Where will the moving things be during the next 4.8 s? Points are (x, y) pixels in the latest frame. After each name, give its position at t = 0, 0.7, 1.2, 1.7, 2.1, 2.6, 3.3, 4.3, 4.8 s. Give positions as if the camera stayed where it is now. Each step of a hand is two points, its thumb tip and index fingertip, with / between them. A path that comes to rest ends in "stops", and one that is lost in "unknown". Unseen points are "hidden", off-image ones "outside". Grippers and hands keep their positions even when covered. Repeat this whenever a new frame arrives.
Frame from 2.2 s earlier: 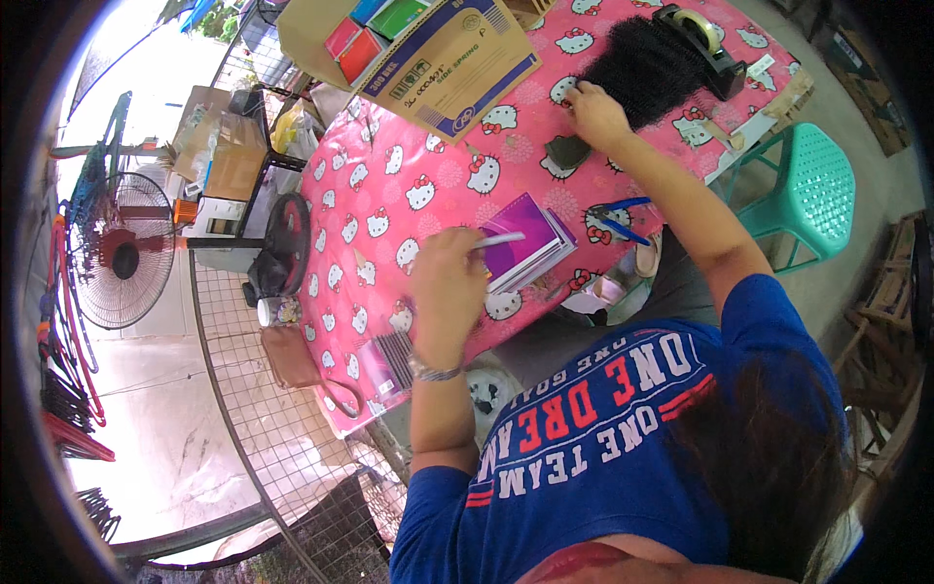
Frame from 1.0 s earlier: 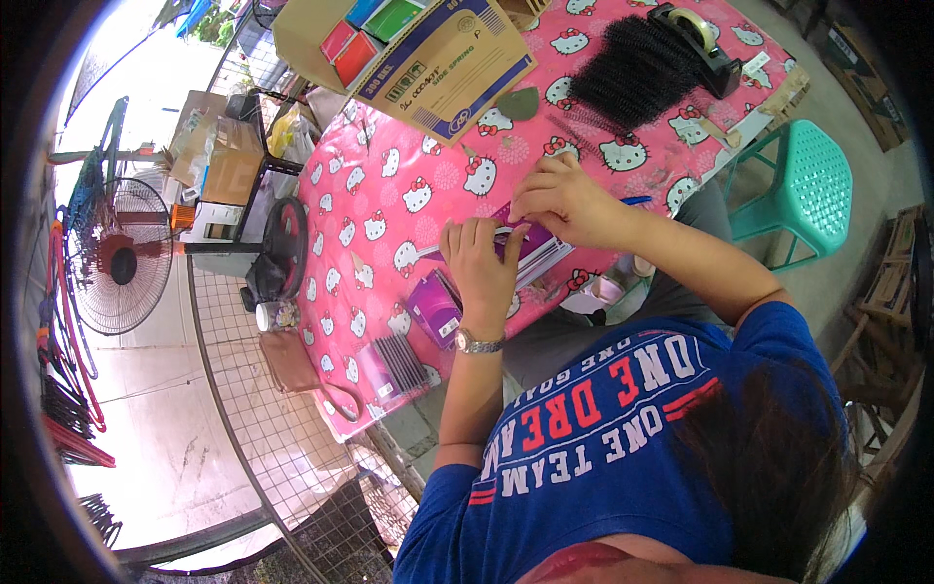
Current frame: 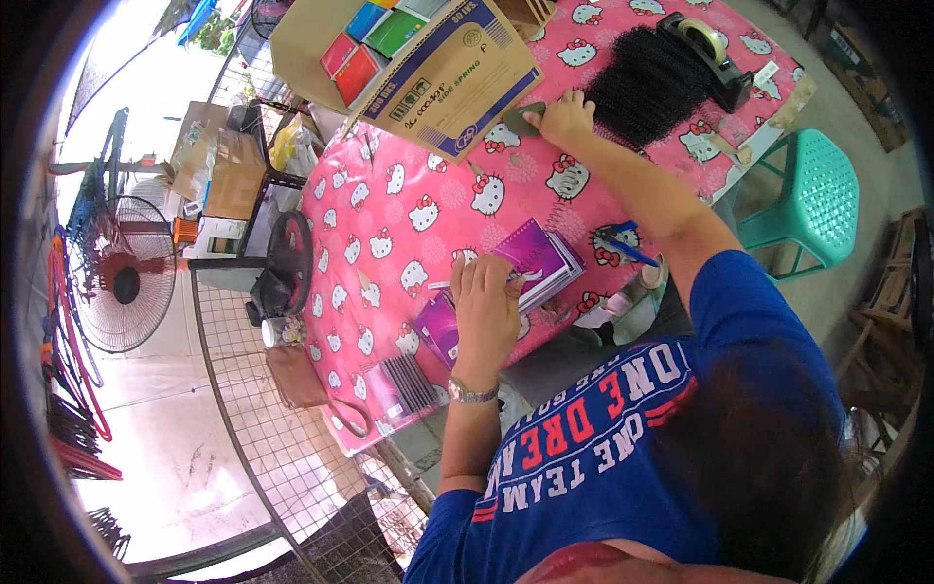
dark green rubber pad: (524, 120) (517, 174) (530, 239) (488, 253) (484, 256) (558, 185) stops
blue-handled pliers: (622, 241) (622, 241) (622, 241) (622, 241) (622, 241) (637, 244) (488, 318) (634, 266) (634, 266)
purple notebook: (482, 280) (493, 280) (515, 283) (504, 279) (499, 280) (498, 266) (500, 255) (462, 339) (459, 344)
purple notebook: hidden hidden hidden hidden hidden (525, 272) (525, 272) (525, 272) (502, 270)
black spiral coil: (525, 274) (511, 271) (520, 266) (504, 263) (496, 264) (475, 238) (476, 236) hidden hidden
left hand: (519, 279)/(508, 266) (505, 278)/(489, 268) (505, 280)/(488, 262) (484, 275)/(471, 264) (484, 275)/(468, 264) (459, 274)/(454, 267) (462, 282)/(458, 269) (445, 299)/(456, 302) (476, 281)/(470, 257)
right hand: (525, 118)/(546, 105) (522, 193)/(511, 176) (546, 250)/(516, 242) (509, 252)/(495, 235) (499, 247)/(484, 244) (613, 254)/(606, 222) (502, 311)/(477, 280) (550, 244)/(561, 231) (565, 162)/(563, 147)

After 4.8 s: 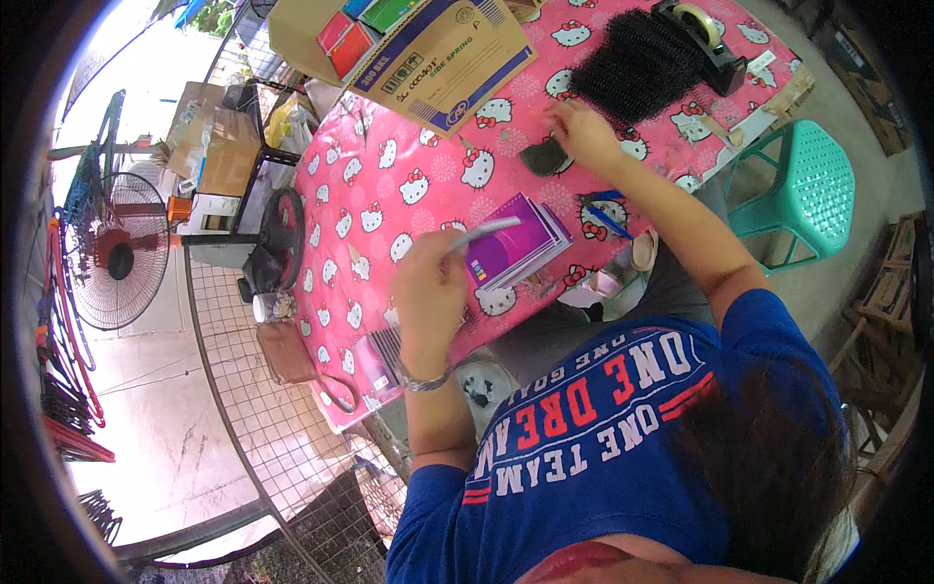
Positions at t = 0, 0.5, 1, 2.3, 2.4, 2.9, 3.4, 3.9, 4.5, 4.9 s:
dark green rubber pad: (544, 156) (544, 156) (544, 156) (544, 156) (533, 161) (516, 226) (496, 201) (471, 216) (536, 170) (532, 165)
purple notebook: (479, 235) (487, 248) (484, 243) (489, 257) (496, 253) (499, 250) (492, 247) stops
black spiral coil: (562, 117) (539, 200) (532, 219) (523, 249) (528, 246) (513, 244) (495, 236) (490, 226) (483, 224) (471, 233)
left hand: (457, 251)/(451, 227) (522, 229)/(498, 235) (526, 229)/(499, 234) (514, 260)/(505, 242) (514, 257)/(503, 240) (509, 255)/(485, 241) (478, 255)/(461, 245) (475, 247)/(459, 238) (473, 247)/(462, 246) (476, 241)/(467, 241)
right hand: (550, 138)/(548, 124) (549, 199)/(528, 181) (540, 219)/(521, 215) (525, 215)/(515, 197) (529, 169)/(531, 152) (530, 210)/(506, 207) (515, 195)/(495, 204) (489, 202)/(474, 206) (524, 174)/(534, 153) (491, 226)/(487, 205)

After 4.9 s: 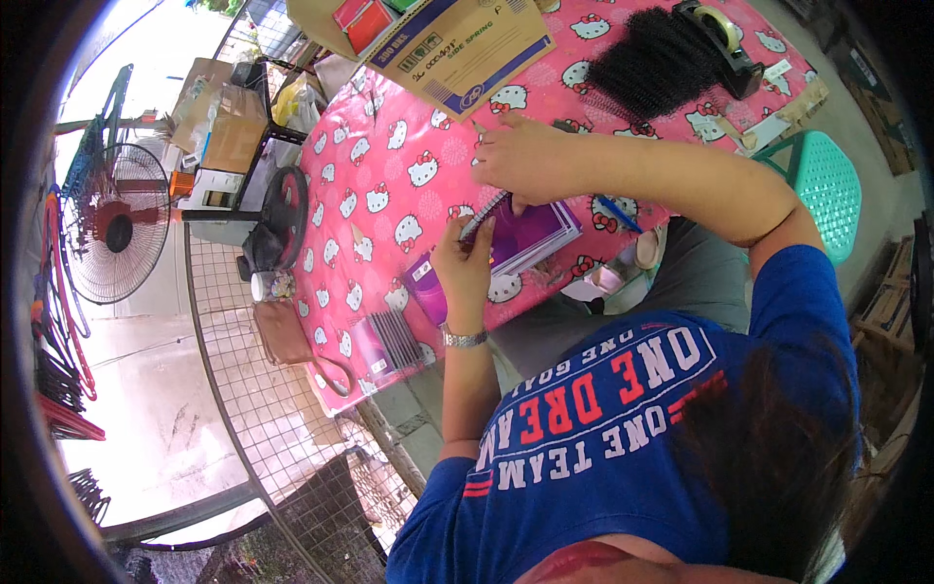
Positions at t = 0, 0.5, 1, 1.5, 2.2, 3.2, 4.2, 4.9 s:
blue-handled pliers: (616, 212) (595, 218) (570, 226) (543, 234) (507, 271) (632, 201) stops
purple notebook: (508, 223) (490, 239) (499, 215) (499, 204) (470, 206) (439, 278) stops
stack of unbound purple notebooks: (534, 238) (534, 238) (534, 238) (534, 238) (534, 238) (507, 227) (476, 221) (443, 213)
black spiral coil: (485, 213) (473, 231) (478, 198) (480, 194) (470, 200) hidden hidden hidden
left hand: (489, 221)/(479, 221) (483, 229)/(470, 224) (472, 234)/(458, 229) (475, 234)/(460, 223) (448, 253)/(443, 244) (490, 194)/(494, 197) (457, 203)/(462, 193) (410, 219)/(417, 204)
right hand: (506, 207)/(503, 186) (500, 232)/(510, 212) (520, 169)/(519, 148) (559, 250)/(545, 205) (512, 268)/(496, 256) (562, 229)/(543, 196) (558, 234)/(535, 204) (524, 241)/(512, 186)

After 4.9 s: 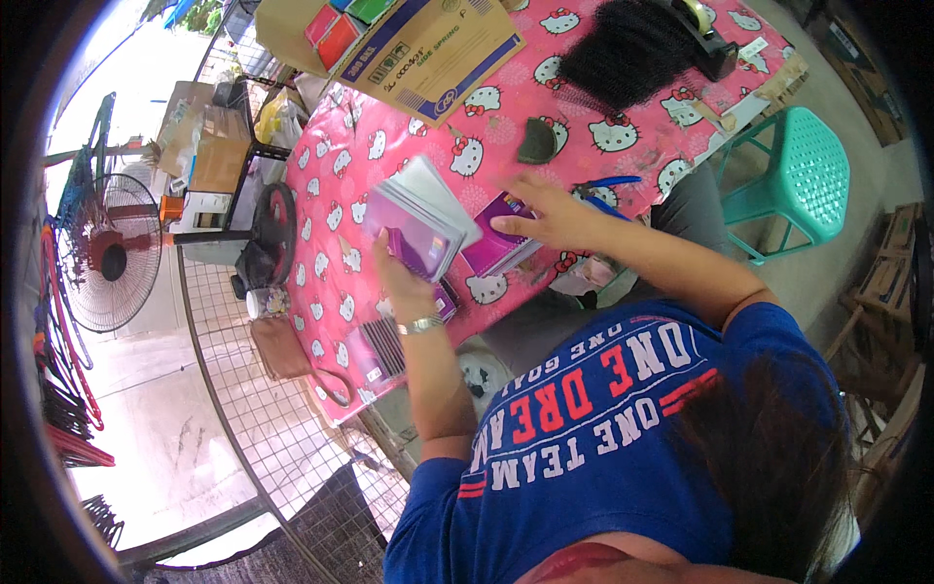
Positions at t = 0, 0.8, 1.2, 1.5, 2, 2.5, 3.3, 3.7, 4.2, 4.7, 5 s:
dark green rubber pad: (537, 142) (537, 142) (537, 142) (537, 142) (537, 142) (537, 142) (537, 146) (517, 206) (510, 188) (486, 194) (551, 144)
purple notebook: hidden (501, 222) (486, 214) (475, 209) (463, 212) (477, 217) (494, 228) (493, 230) (495, 228) (488, 228) (498, 219)
stack of unbound purple notebooks: (419, 219) (508, 223) stops
black spiral coil: hidden (569, 88) (574, 82) (533, 174) (511, 190) (512, 204) (531, 223) (518, 225) (500, 220) (490, 216) (487, 202)
left hand: (391, 225)/(398, 210) (518, 254)/(510, 230) (469, 232)/(470, 213) (478, 215)/(471, 199) (506, 201)/(479, 201) (518, 211)/(490, 208) (512, 229)/(502, 214) (509, 232)/(488, 218) (484, 235)/(466, 220) (476, 229)/(462, 215) (466, 221)/(455, 212)
right hand: (505, 240)/(491, 185) (555, 109)/(563, 95) (570, 81)/(567, 69) (534, 180)/(513, 168) (525, 196)/(503, 183) (529, 201)/(517, 188) (530, 160)/(526, 137) (542, 196)/(500, 185) (536, 209)/(503, 199) (514, 204)/(479, 206) (564, 166)/(543, 133)

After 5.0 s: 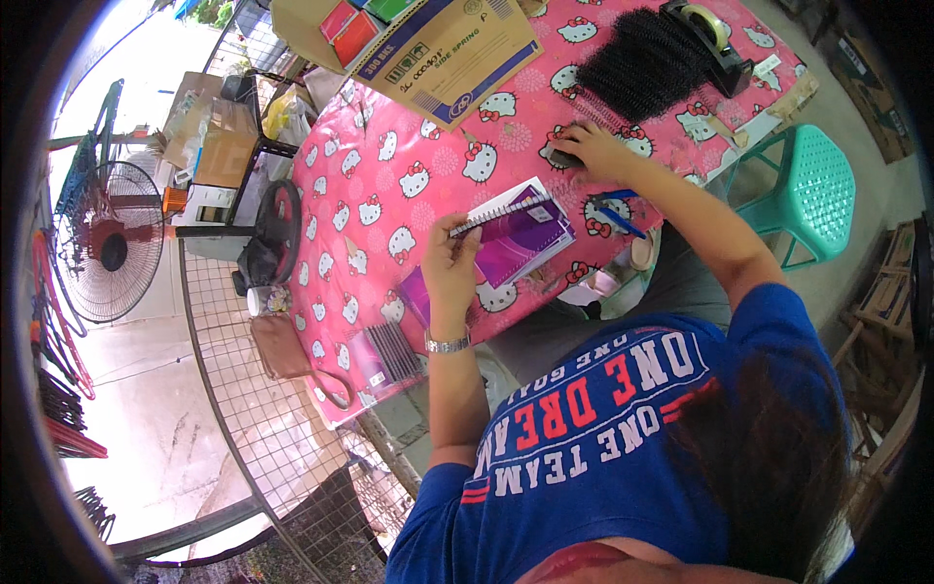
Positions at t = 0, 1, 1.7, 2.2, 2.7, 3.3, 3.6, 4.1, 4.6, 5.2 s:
dark green rubber pad: (563, 156) (568, 151) (568, 151) (568, 151) (568, 151) (568, 151) (568, 151) (559, 162) (541, 202) (523, 193)
blue-handled pliers: (613, 209) (462, 281) (586, 218) (614, 210) stops
purple notebook: (511, 231) (503, 224) (425, 301) stops
purple notebook: (514, 254) (514, 254) (514, 254) (515, 227) (491, 233) (488, 240) (488, 242) (495, 247) (510, 237) (506, 237)
black spiral coil: hidden hidden hidden (593, 102) (544, 206) (534, 227) (528, 229) (529, 240) (528, 231) (517, 229)
left hand: (477, 231)/(466, 222) (470, 250)/(461, 235) (422, 332)/(415, 336) (537, 259)/(531, 238) (515, 239)/(500, 219) (528, 234)/(501, 228) (524, 238)/(502, 222) (516, 248)/(505, 232) (520, 241)/(503, 226) (513, 241)/(495, 221)
right hand: (574, 178)/(554, 145) (515, 284)/(487, 243) (599, 222)/(593, 193) (585, 107)/(586, 99) (547, 214)/(528, 203) (544, 226)/(529, 222) (548, 236)/(530, 216) (555, 173)/(554, 149) (559, 212)/(526, 214) (533, 212)/(506, 210)

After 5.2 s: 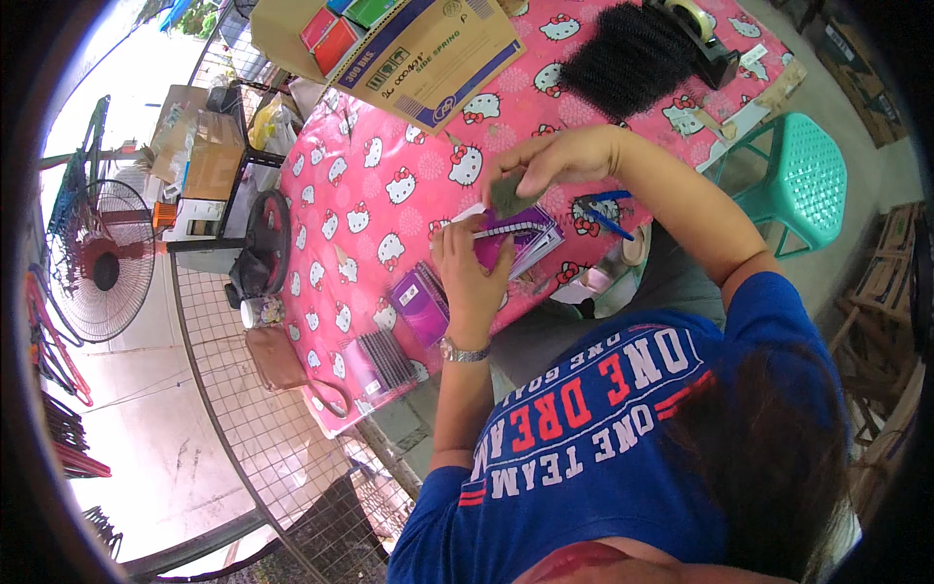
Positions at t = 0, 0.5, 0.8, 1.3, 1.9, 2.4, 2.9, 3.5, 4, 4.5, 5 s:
dark green rubber pad: (512, 193) (484, 215) (476, 205) (540, 150) (540, 150) (540, 150) (540, 150) (540, 150) (540, 150) (540, 150) (537, 161)
blue-handled pliers: (600, 210) (600, 210) (600, 210) (592, 204) (454, 282) (589, 187) (616, 195) stops
purple notebook: (496, 238) (495, 240) (490, 240) (488, 223) (486, 212) (394, 284) (438, 301) (416, 300) stops
purple notebook: (522, 241) (522, 241) (522, 241) (522, 241) (522, 241) (522, 241) (522, 241) (494, 242) (475, 228) (475, 234) (482, 238)
black spiral coil: (508, 229) (494, 232) (487, 233) (466, 207) (470, 202) (394, 282) hidden hidden hidden hidden hidden
black spiral coil: hidden hidden hidden hidden hidden hidden hidden (583, 78) (524, 190) (524, 217) (520, 231)
left hand: (504, 241)/(485, 222) (473, 247)/(461, 234) (473, 243)/(458, 232) (452, 239)/(448, 233) (460, 249)/(450, 237) (371, 283)/(368, 273) (434, 264)/(424, 251) (487, 262)/(492, 237) (490, 226)/(477, 216) (509, 230)/(500, 210) (514, 234)/(504, 225)
right hand: (523, 213)/(496, 210) (504, 223)/(473, 212) (492, 218)/(473, 219) (585, 205)/(581, 171) (496, 278)/(471, 241) (599, 200)/(592, 166) (603, 83)/(609, 68) (583, 77)/(565, 62) (523, 198)/(506, 190) (536, 218)/(516, 194) (538, 174)/(528, 144)

